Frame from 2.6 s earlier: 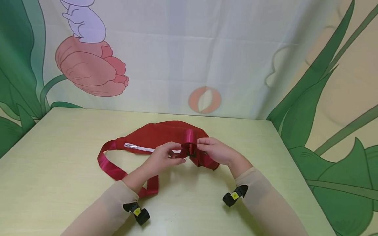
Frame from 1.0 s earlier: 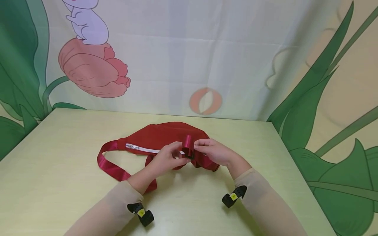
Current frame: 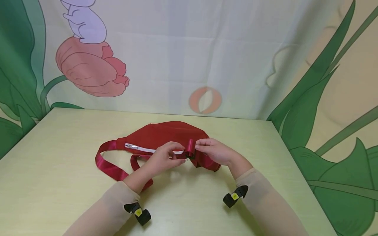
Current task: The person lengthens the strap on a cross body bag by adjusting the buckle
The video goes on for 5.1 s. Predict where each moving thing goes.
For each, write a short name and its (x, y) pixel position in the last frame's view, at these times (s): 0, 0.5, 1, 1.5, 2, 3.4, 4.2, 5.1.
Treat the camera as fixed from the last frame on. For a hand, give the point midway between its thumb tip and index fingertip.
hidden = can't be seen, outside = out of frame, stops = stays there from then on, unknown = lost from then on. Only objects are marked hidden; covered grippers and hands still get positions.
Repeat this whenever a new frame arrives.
left hand: (187, 153) (186, 152) (184, 154) (187, 153) (187, 152) (193, 154) (191, 152) (193, 159)
right hand: (193, 146) (192, 146) (192, 146) (192, 147) (189, 147) (209, 138) (208, 142) (197, 155)

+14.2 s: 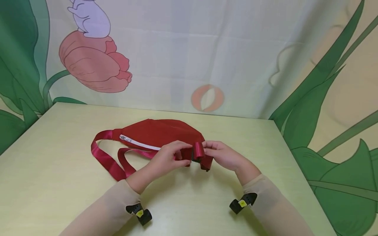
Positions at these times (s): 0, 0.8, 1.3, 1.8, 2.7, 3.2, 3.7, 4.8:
left hand: (192, 152) (191, 153) (190, 154) (183, 153) (191, 150) (191, 152) (193, 152) (195, 153)

